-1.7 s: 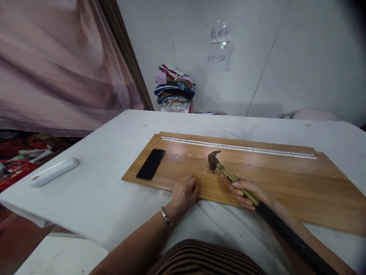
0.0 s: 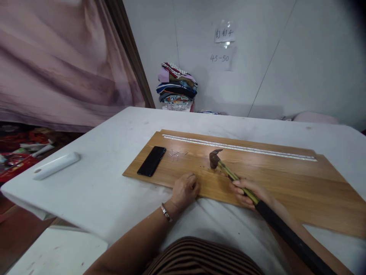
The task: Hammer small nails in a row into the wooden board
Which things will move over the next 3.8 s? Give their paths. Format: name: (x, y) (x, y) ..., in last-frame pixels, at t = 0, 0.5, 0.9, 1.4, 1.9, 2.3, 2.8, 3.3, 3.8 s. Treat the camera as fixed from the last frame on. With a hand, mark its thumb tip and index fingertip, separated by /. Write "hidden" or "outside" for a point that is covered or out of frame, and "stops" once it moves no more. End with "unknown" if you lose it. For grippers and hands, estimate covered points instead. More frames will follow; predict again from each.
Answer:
left hand: (195, 183)/(194, 189) (194, 183)/(194, 188) (195, 175)/(192, 181) (191, 165)/(190, 169) stops

